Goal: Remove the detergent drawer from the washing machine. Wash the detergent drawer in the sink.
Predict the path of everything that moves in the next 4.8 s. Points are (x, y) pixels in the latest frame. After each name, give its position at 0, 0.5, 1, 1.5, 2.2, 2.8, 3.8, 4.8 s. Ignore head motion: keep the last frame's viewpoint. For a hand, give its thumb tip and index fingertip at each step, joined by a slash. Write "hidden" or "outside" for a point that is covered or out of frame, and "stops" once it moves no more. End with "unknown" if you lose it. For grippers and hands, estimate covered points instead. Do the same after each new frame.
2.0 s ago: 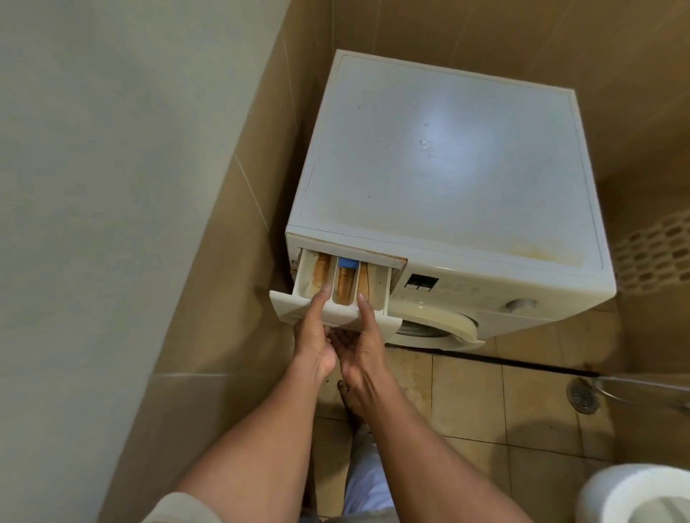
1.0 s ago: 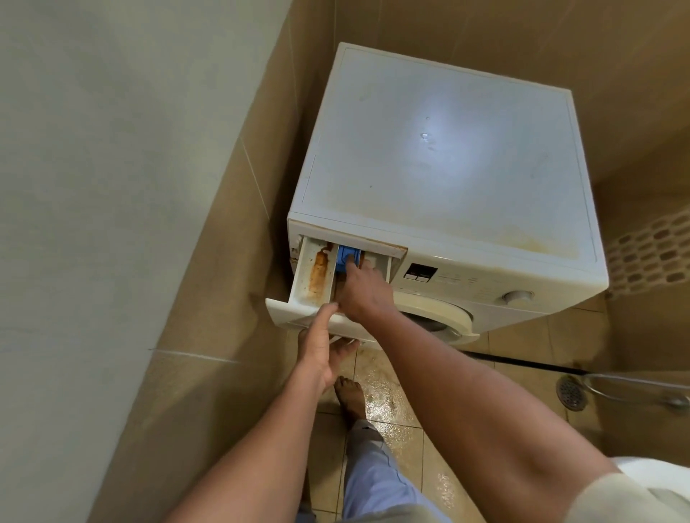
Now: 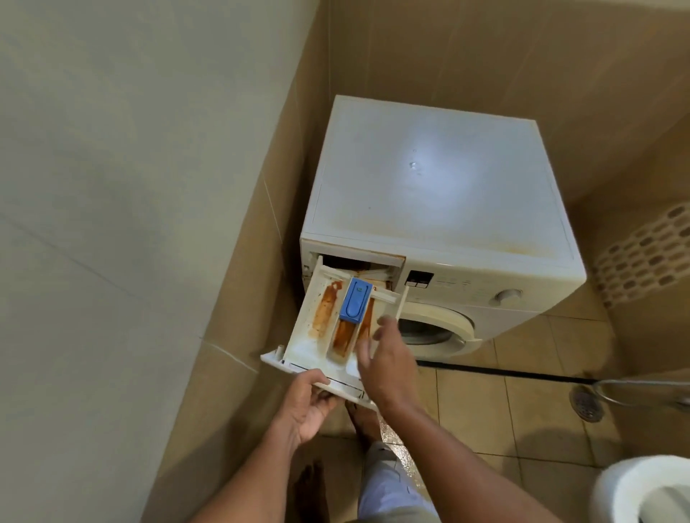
white detergent drawer with blue insert: (343, 326) (453, 378) outside outside outside outside hidden hidden
left hand: (331, 388)/(336, 373) (425, 433)/(427, 410) outside/(665, 499) outside outside outside unknown
right hand: (363, 337)/(372, 323) (483, 423)/(474, 427) outside outside outside outside unknown

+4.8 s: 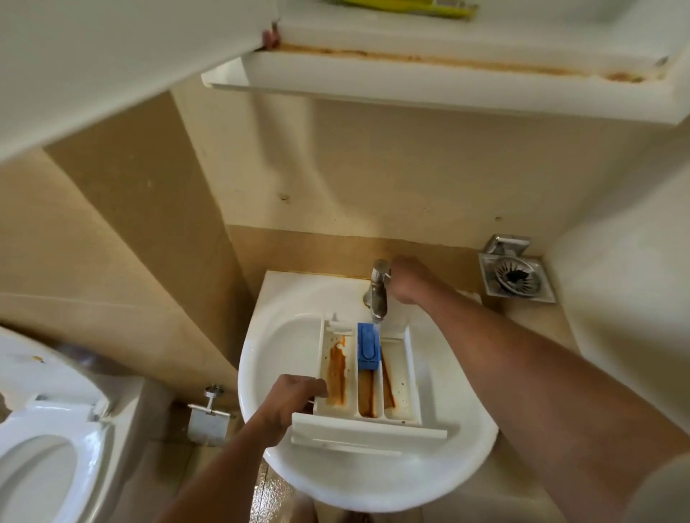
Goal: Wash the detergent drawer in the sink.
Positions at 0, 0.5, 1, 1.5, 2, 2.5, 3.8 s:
white detergent drawer with blue insert: (368, 383) (363, 382) (373, 391) (367, 382) (359, 382) (378, 394) (391, 394)
left hand: (326, 390)/(329, 396) (323, 388)/(327, 395) (341, 413)/(339, 415) (387, 418)/(378, 415) (342, 411)/(344, 400) (302, 374)/(348, 374) (280, 361)/(286, 374)
right hand: (394, 282)/(396, 279) (402, 280)/(394, 273) (401, 281)/(385, 274) (423, 352)/(426, 375) (412, 384)/(397, 369) (392, 352)/(384, 348) (440, 379)/(430, 369)

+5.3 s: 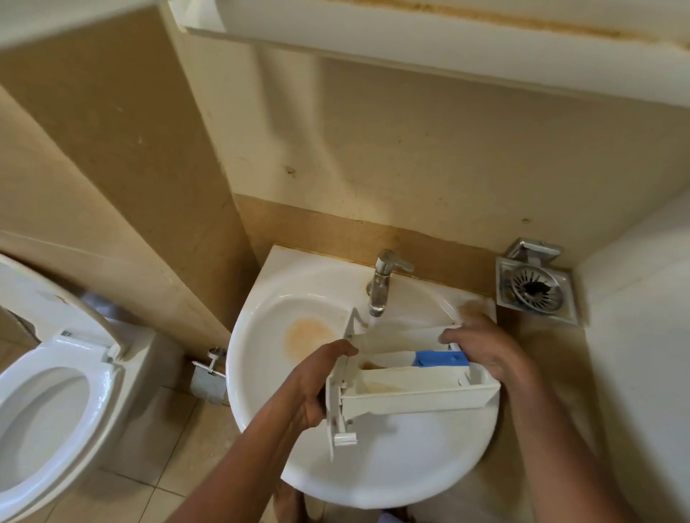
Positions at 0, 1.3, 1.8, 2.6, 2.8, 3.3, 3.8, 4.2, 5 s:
white detergent drawer with blue insert: (408, 372) (361, 372) (364, 374) (361, 376) (352, 373) (364, 381) (341, 369) (354, 372) (359, 373)
left hand: (353, 352)/(366, 363) (320, 382)/(324, 352) (330, 380)/(322, 355) (330, 387)/(325, 355) (320, 384)/(312, 352) (345, 384)/(319, 365) (360, 372)/(307, 322) (322, 400)/(317, 374) (308, 395)/(322, 388)
right hand: (437, 340)/(447, 337) (365, 311)/(365, 307) (371, 335)/(361, 329) (376, 318)/(366, 316) (348, 328)/(347, 329) (398, 377)/(388, 370) (369, 376)/(357, 371) (399, 362)/(385, 346) (412, 331)/(409, 317)

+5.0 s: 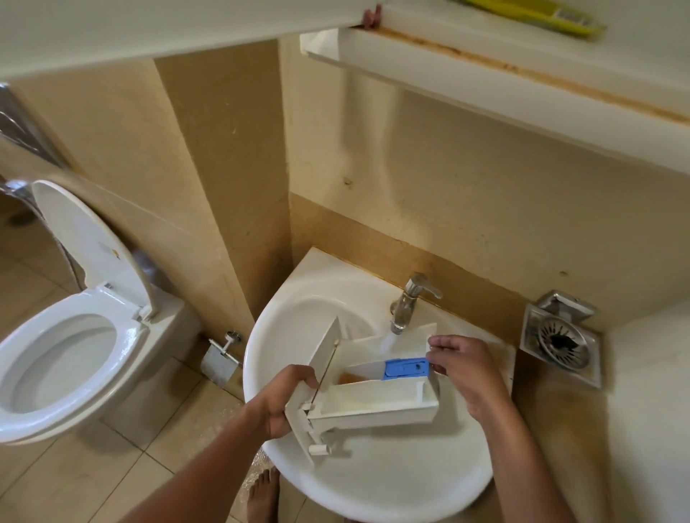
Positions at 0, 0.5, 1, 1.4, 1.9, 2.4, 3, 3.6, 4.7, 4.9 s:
white detergent drawer with blue insert: (369, 383) (367, 389) (366, 384) (372, 382) (387, 394) (367, 388) (370, 382) (367, 381) (353, 360) (360, 357)
left hand: (318, 390)/(330, 389) (331, 396)/(341, 414) (330, 396)/(341, 413) (342, 409)/(344, 411) (401, 438)/(378, 449) (404, 449)/(385, 450) (389, 441)/(388, 444) (355, 440)/(355, 429) (327, 397)/(334, 390) (339, 377)/(345, 382)
right hand: (428, 356)/(428, 342) (413, 314)/(430, 329) (410, 301)/(415, 314) (433, 349)/(422, 351) (475, 340)/(431, 349) (406, 374)/(399, 356) (408, 363)/(399, 341) (409, 370)/(397, 351) (409, 359)/(398, 337) (397, 362)/(388, 339)

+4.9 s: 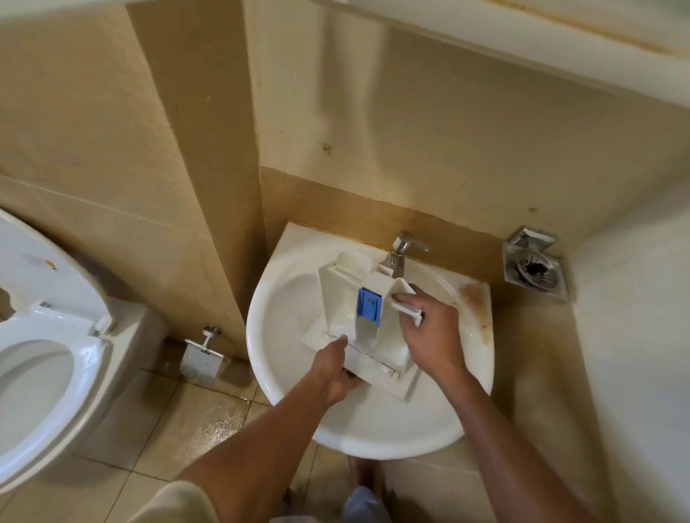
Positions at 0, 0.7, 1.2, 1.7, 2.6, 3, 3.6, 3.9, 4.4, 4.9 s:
white detergent drawer with blue insert: (367, 318) (391, 345) (413, 354) (403, 357) (374, 349) (361, 342) (388, 365) (385, 355) (377, 369) (379, 372)
left hand: (347, 341)/(352, 345) (369, 320)/(378, 335) (392, 325)/(393, 337) (387, 321)/(392, 327) (360, 305)/(362, 304) (349, 301)/(345, 296) (372, 303)/(360, 321) (371, 296)/(364, 323) (374, 291)/(370, 312) (385, 286)/(374, 300)
right hand: (407, 313)/(394, 295) (436, 372)/(418, 348) (474, 338)/(472, 343) (419, 342)/(422, 357) (397, 334)/(398, 335) (380, 318)/(382, 319) (396, 312)/(394, 320) (411, 290)/(408, 301) (392, 307)/(387, 315) (391, 293)/(381, 296)

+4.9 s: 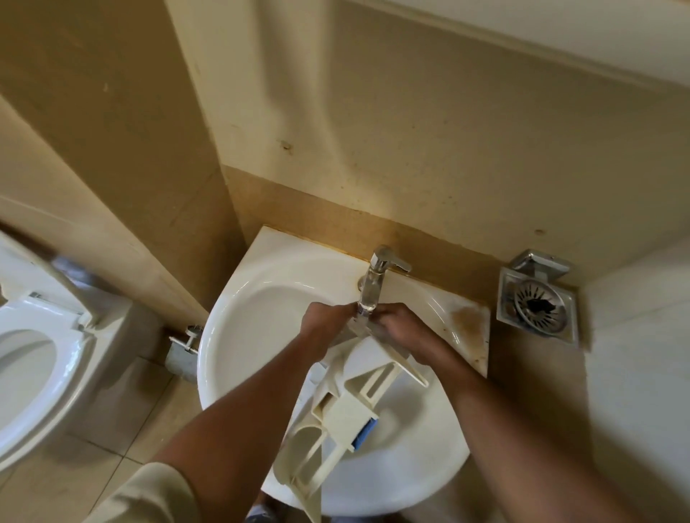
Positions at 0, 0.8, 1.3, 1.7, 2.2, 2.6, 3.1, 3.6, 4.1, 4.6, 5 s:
white detergent drawer with blue insert: (343, 408) (337, 398) (363, 371) (365, 372) (340, 357) (343, 377) (335, 392) (327, 404) (344, 391) (362, 401) (380, 373)
left hand: (361, 307)/(348, 321) (312, 288)/(323, 319) (308, 350)/(311, 346) (337, 307)/(335, 327) (305, 313)/(314, 328) (331, 338)/(326, 351) (324, 321)/(316, 353) (307, 330)/(317, 352) (316, 333)/(322, 339) (313, 328)/(319, 359) (307, 338)/(318, 350)
right hand: (366, 316)/(355, 318) (363, 333)/(358, 341) (365, 328)/(373, 354) (347, 320)/(358, 326) (389, 318)/(386, 321) unknown

